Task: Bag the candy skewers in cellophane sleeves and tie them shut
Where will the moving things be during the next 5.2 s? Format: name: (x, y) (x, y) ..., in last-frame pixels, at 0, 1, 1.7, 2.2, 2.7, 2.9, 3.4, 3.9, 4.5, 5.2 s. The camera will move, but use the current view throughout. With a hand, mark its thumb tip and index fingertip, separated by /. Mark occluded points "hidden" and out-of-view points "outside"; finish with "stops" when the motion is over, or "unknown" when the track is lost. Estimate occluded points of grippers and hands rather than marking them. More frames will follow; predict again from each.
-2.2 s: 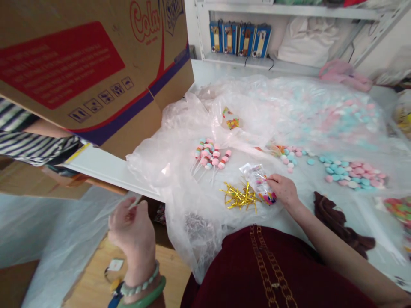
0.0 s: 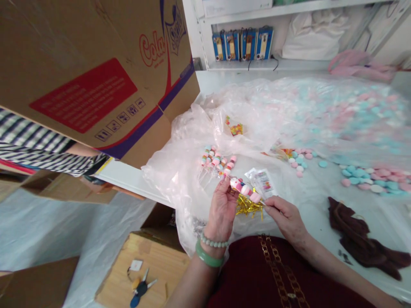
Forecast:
pink marshmallow candy skewer: (245, 190) (233, 190) (233, 193) (235, 189) (230, 192) stops
printed cellophane sleeve: (226, 180) (219, 183) (225, 185) (225, 183) (220, 186) (220, 186) (219, 187) (220, 184) (222, 184) (219, 186)
left hand: (228, 176)/(230, 178) (223, 181)/(223, 183) (225, 182)/(228, 183) (230, 183)/(232, 187) (217, 180)/(220, 176) (217, 181)/(220, 177) (218, 180)/(222, 178) (218, 179)/(223, 175) (218, 178)/(225, 176) (213, 177)/(221, 179)
right hand: (266, 207)/(266, 212) (255, 204)/(253, 209) (249, 210)/(251, 211) (248, 204)/(251, 207) (248, 205)/(249, 208) (248, 206)/(250, 208) (246, 208)/(248, 211) (246, 205)/(249, 208) (242, 207)/(244, 210) (245, 206)/(244, 212)

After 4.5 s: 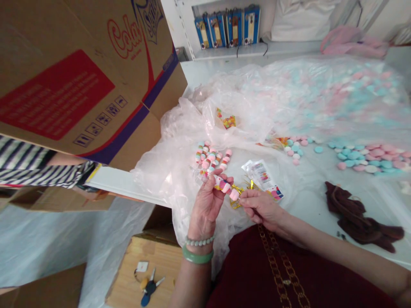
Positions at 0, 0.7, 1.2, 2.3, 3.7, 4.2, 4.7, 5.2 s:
right hand: (240, 201)/(243, 204) (243, 199)/(242, 206) (242, 201)/(241, 207) (238, 198)/(241, 198) (239, 200)/(230, 187) (242, 203)/(229, 188) stops

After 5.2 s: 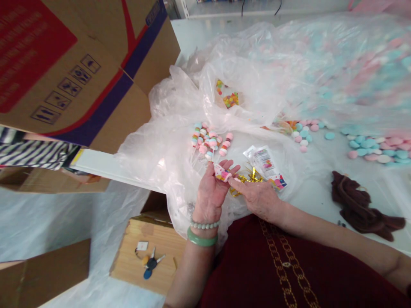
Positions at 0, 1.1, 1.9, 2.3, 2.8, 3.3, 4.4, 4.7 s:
printed cellophane sleeve: (217, 170) (215, 167) (210, 163) (209, 165) (207, 166) (210, 163) stops
left hand: (212, 162)/(226, 161) (210, 157)/(216, 161) (215, 162)/(221, 163) (212, 160)/(218, 158) (208, 159)/(214, 160) (209, 158)/(219, 160) (212, 156)/(220, 154) (206, 155)/(215, 152)
right hand: (241, 191)/(228, 179) (239, 187)/(241, 191) (241, 183)/(243, 189) (240, 184)/(241, 190) (239, 184)/(241, 191) (240, 184)/(241, 190) (238, 184)/(238, 185) (238, 184)/(238, 185)

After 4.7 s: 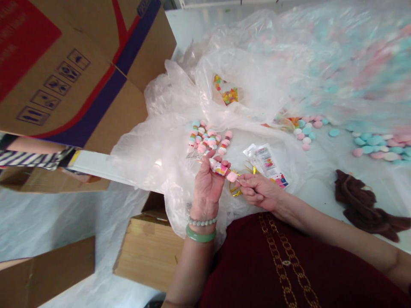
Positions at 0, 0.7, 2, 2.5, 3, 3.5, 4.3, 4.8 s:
pink marshmallow candy skewer: (223, 170) (224, 171) (224, 168) (226, 163) (219, 158) (216, 163) (218, 170) (233, 171)
printed cellophane sleeve: (211, 163) (210, 163) (214, 161) (224, 162) (220, 159) (218, 164) (218, 170) (233, 171)
left hand: (204, 155)/(213, 152) (207, 155)/(211, 155) (220, 158)/(222, 157) (226, 158)/(232, 159) (232, 161)/(230, 158) (233, 166)/(241, 174) (241, 175)/(246, 185) (255, 180)/(261, 174)
right hand: (238, 185)/(238, 186) (240, 182)/(241, 189) (237, 181)/(239, 182) (238, 178)/(239, 179) (241, 177)/(240, 181) (244, 189)/(235, 182) (243, 190)/(243, 192) (249, 182)/(254, 184)

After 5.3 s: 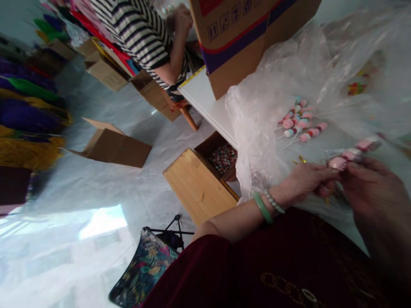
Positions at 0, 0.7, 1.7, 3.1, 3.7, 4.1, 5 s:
pink marshmallow candy skewer: (352, 154) (292, 127) (329, 140) (344, 160) (354, 119) (296, 164) hidden
printed cellophane sleeve: (352, 154) (292, 127) (329, 140) (344, 160) (354, 119) (297, 162) hidden
gold twist tie: hidden hidden (319, 162) (322, 166) (339, 136) (310, 146) hidden
printed cellophane sleeve: (352, 167) (352, 167) (352, 167) (352, 167) (352, 167) (348, 168) (339, 171)
left hand: (336, 172)/(337, 183) (288, 141)/(286, 145) (324, 156)/(316, 162) (335, 165)/(319, 175) (330, 144)/(334, 144) (312, 139)/(323, 160) (221, 132)/(217, 127)

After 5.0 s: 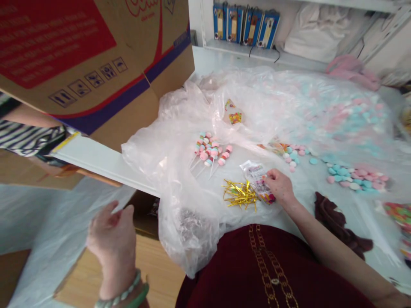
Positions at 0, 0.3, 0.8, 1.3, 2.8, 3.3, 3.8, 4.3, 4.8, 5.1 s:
printed cellophane sleeve: (259, 181) (264, 178) (207, 181) (201, 185) (217, 174) (217, 171) (216, 173) (212, 170) (207, 170) (210, 168)
pink and blue marshmallow candy skewer: (213, 155) (213, 155) (213, 155) (218, 160) (232, 182) (232, 182) (230, 183) (225, 182) stops
left hand: (133, 202)/(125, 199) (227, 188)/(226, 182) (214, 180)/(215, 184) (199, 177)/(202, 184) (220, 171)/(219, 169) (221, 171)/(219, 169) (221, 173)/(220, 171) (217, 171)/(218, 171) stops
right hand: (266, 177)/(266, 178) (273, 170)/(269, 172) (220, 167)/(221, 174) (233, 175)/(235, 182) (252, 201)/(250, 204) (250, 200)/(249, 202) (251, 199)/(249, 202) (245, 203)/(244, 204) (247, 192)/(245, 195) (239, 197)/(242, 199)

